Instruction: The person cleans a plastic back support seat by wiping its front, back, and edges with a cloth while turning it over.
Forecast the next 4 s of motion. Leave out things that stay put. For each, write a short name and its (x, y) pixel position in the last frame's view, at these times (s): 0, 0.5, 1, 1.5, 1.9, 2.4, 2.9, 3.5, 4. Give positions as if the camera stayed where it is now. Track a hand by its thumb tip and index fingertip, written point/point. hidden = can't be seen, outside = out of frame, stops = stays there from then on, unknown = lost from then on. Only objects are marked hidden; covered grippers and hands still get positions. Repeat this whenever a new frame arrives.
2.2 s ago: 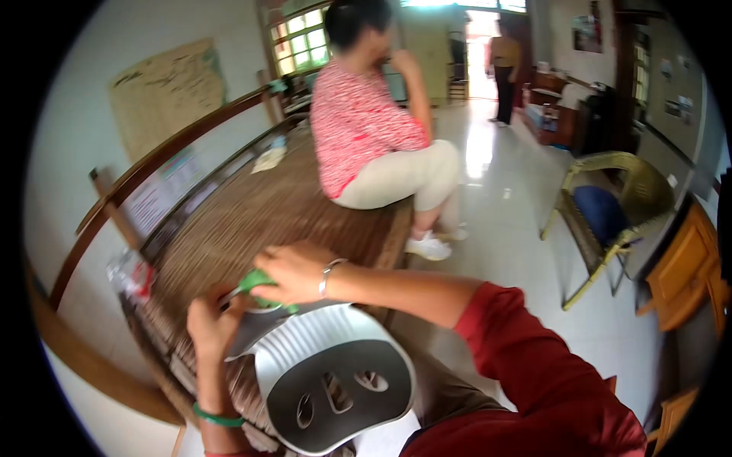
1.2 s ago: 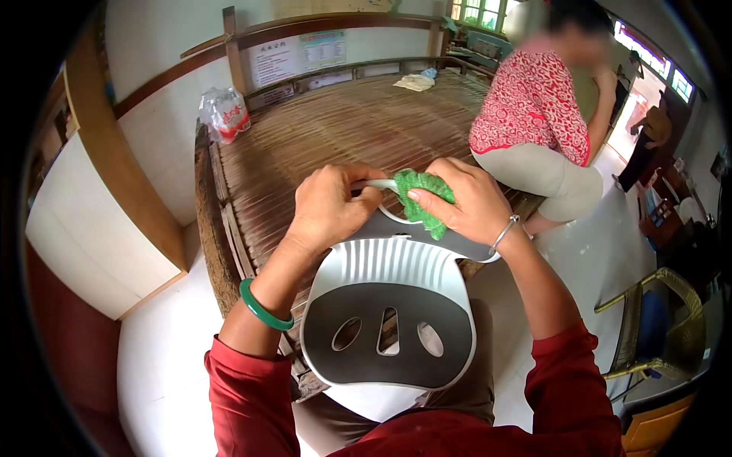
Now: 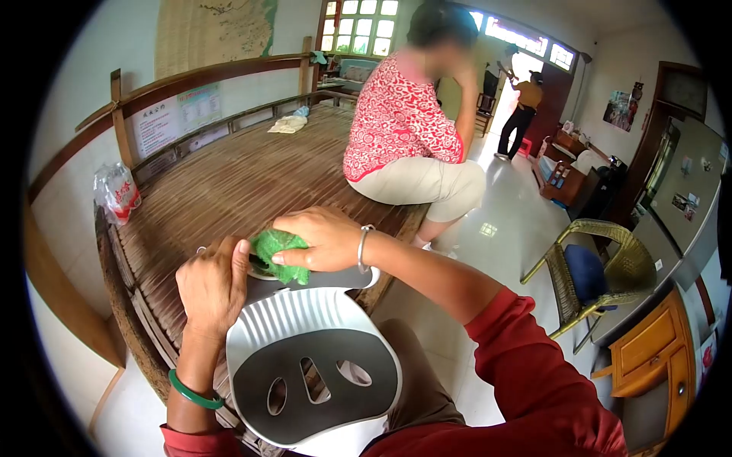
white and grey plastic back support seat: (303, 328) (303, 327) (313, 324) (315, 325) (314, 324) (308, 328) (286, 335) (296, 331) (310, 321)
green cleaning cloth: (278, 254) (261, 268) (270, 268) (292, 261) (268, 291) (286, 265) (303, 258) (351, 207) (304, 246)
left hand: (244, 242)/(233, 258) (249, 249)/(225, 222) (259, 253)/(241, 219) (263, 255)/(243, 224) (249, 255)/(228, 213) (259, 253)/(234, 210) (247, 248)/(244, 213) (254, 253)/(249, 232) (256, 250)/(243, 237)
right hand: (278, 261)/(286, 240) (245, 260)/(248, 250) (257, 265)/(266, 250) (284, 259)/(297, 246) (253, 268)/(261, 260) (270, 254)/(284, 256) (307, 249)/(311, 241) (365, 199)/(359, 194) (291, 240)/(305, 216)

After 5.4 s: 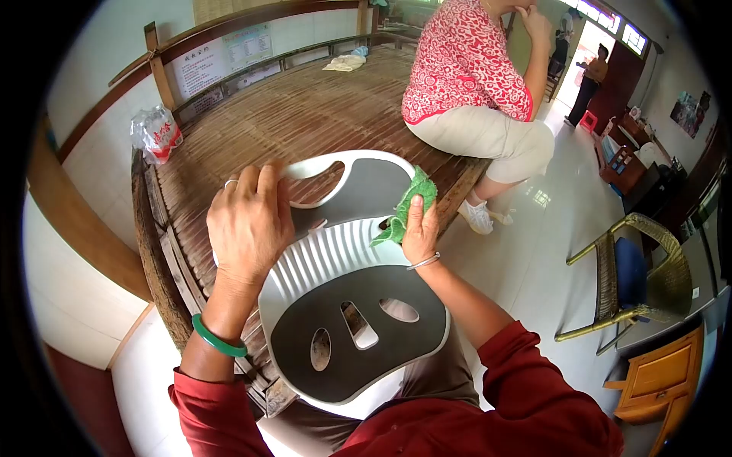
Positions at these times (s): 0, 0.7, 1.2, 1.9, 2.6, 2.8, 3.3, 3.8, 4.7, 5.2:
white and grey plastic back support seat: (341, 263) (332, 274) (326, 282) (285, 270) (276, 279) (271, 281) (289, 266) (278, 277) (312, 277) (311, 285)
green cleaning cloth: (409, 206) (375, 241) (412, 265) (400, 371) (250, 201) (252, 228) (272, 256) (280, 315) (237, 200) (305, 200)
left hand: (280, 183)/(275, 165) (264, 181)/(258, 173) (261, 189)/(258, 175) (228, 184)/(225, 177) (231, 188)/(222, 181) (223, 185)/(217, 180) (229, 184)/(222, 181) (227, 187)/(219, 185) (228, 205)/(216, 191) (233, 199)/(224, 185)
right hand: (415, 197)/(413, 179) (373, 226)/(376, 217) (417, 267)/(422, 261) (389, 373)/(409, 362) (265, 202)/(261, 171) (269, 223)/(264, 213) (265, 275)/(267, 255) (294, 322)/(292, 304) (246, 194)/(241, 169) (317, 184)/(329, 170)

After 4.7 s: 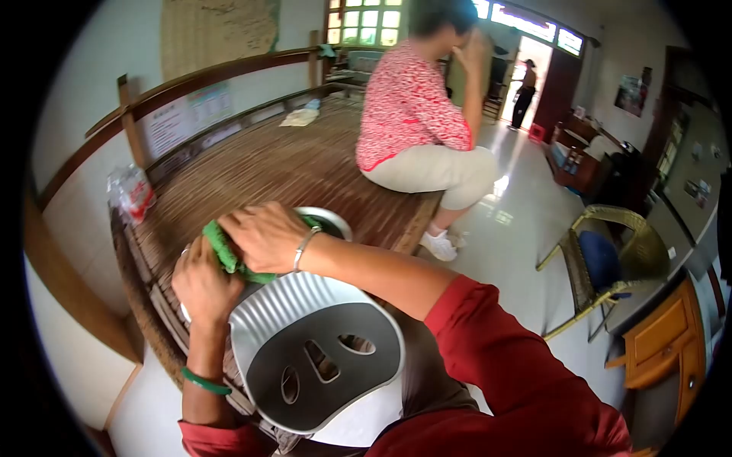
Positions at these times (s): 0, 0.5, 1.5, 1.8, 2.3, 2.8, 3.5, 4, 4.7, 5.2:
white and grey plastic back support seat: (303, 311) (304, 317) (303, 315) (319, 255) (325, 244) (300, 222) (252, 216) (234, 227) (224, 223) (274, 217)
green cleaning cloth: (232, 251) (290, 246) (318, 275) (398, 241) (407, 299) (394, 313) (388, 318) (384, 325) stops
left hand: (224, 256)/(213, 244) (230, 250)/(221, 239) (277, 259)/(290, 261) (280, 275)/(285, 274) (314, 295)/(309, 285) (239, 242)/(251, 242) (186, 248)/(200, 240) (172, 258)/(184, 253) (170, 261)/(184, 254) (203, 241)/(219, 235)
right hand: (240, 246)/(233, 225) (299, 232)/(307, 220) (324, 263)/(323, 263) (421, 230)/(412, 225) (427, 286)/(420, 287) (410, 299)/(404, 300) (404, 304)/(398, 305) (399, 310)/(394, 310) (398, 314)/(393, 313) (404, 314)/(400, 315)

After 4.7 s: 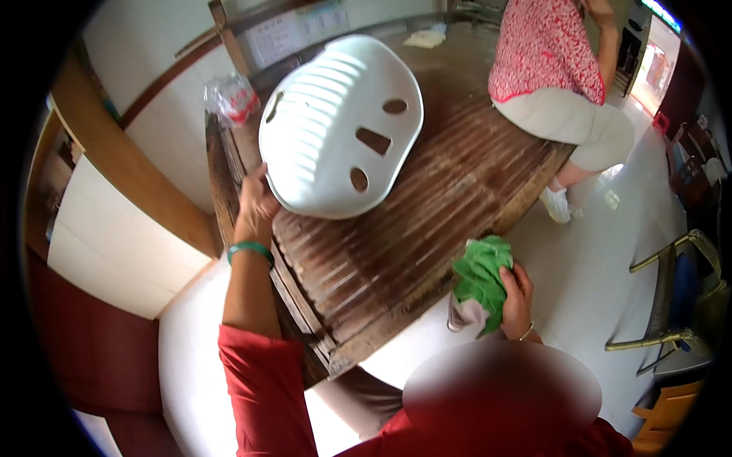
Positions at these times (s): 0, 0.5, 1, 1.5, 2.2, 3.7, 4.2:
white and grey plastic back support seat: (334, 128) (395, 127) (459, 171) (436, 196) (461, 169) (417, 175) (416, 168)
green cleaning cloth: (483, 278) (490, 277) (509, 275) (503, 258) (416, 171) (389, 261) (398, 261)
left hand: (265, 162)/(282, 156) (305, 141)/(326, 137) (376, 182)/(386, 180) (375, 215)/(382, 207) (342, 155)/(380, 164) (365, 163)/(375, 175) (399, 243)/(399, 228)
right hand: (503, 268)/(498, 265) (511, 270)/(506, 270) (528, 268)/(524, 266) (524, 241)/(519, 238) (429, 202)/(432, 176) (397, 259)/(399, 251) (398, 255)/(399, 245)

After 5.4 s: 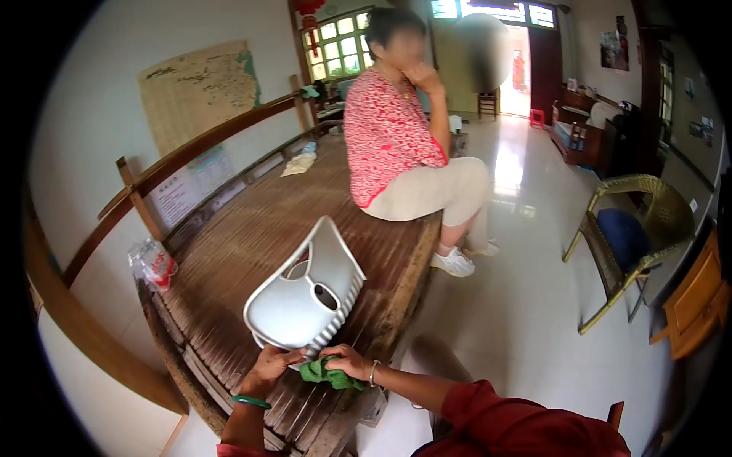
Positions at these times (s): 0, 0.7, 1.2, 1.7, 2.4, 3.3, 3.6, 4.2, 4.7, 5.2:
white and grey plastic back support seat: (303, 297) (301, 297) (304, 295) (302, 300) (289, 320) (279, 343) (279, 341) (277, 335) (278, 333) (289, 345)
green cleaning cloth: (327, 374) (329, 366) (330, 366) (329, 366) (331, 374) (220, 316) (233, 312) (300, 260) (293, 268) (259, 296)
left hand: (306, 351)/(304, 342) (301, 350)/(299, 332) (304, 351)/(302, 337) (301, 352)/(301, 347) (228, 317)/(255, 312) (250, 322)/(255, 322) (262, 324)/(267, 327) (261, 319)/(267, 312) (258, 319)/(263, 311) (262, 324)/(269, 323)
right hand: (326, 366)/(321, 363) (330, 356)/(319, 356) (328, 356)/(320, 358) (330, 357)/(323, 358) (332, 367)/(326, 368) (219, 316)/(226, 306) (234, 311)/(239, 302) (290, 242)/(291, 243) (277, 249)/(283, 251) (231, 320)/(241, 311)

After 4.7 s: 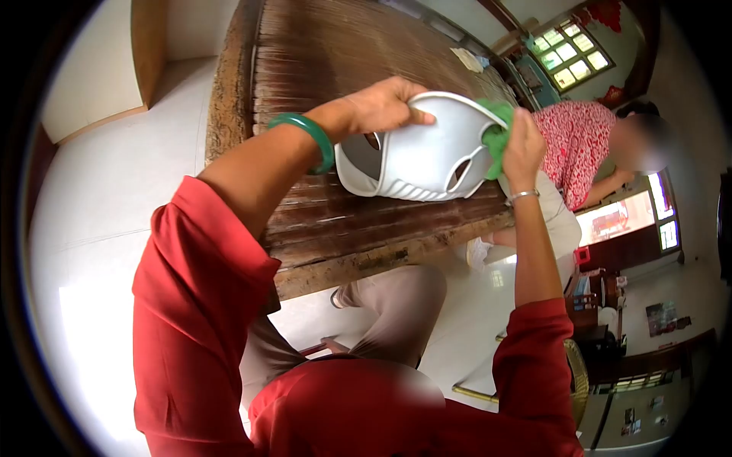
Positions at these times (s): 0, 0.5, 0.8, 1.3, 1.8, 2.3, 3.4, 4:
white and grey plastic back support seat: (426, 151) (422, 171) (430, 171) (434, 153) (451, 159) (455, 163) (470, 162) (445, 178)
green cleaning cloth: (496, 135) (467, 112) (442, 96) (492, 129) (499, 124) (507, 128) (480, 113) (455, 104)
left hand: (437, 121)/(437, 120) (431, 128)/(432, 134) (445, 136)/(440, 141) (441, 128)/(436, 133) (447, 134)/(439, 139) (440, 134)/(437, 140) (426, 132)/(431, 113) (445, 138)/(432, 147)
right hand: (517, 114)/(506, 117) (424, 88)/(439, 97) (445, 97)/(457, 106) (514, 113)/(502, 117) (528, 122)/(514, 129) (526, 128)/(520, 134) (424, 93)/(434, 100) (453, 108)/(469, 118)

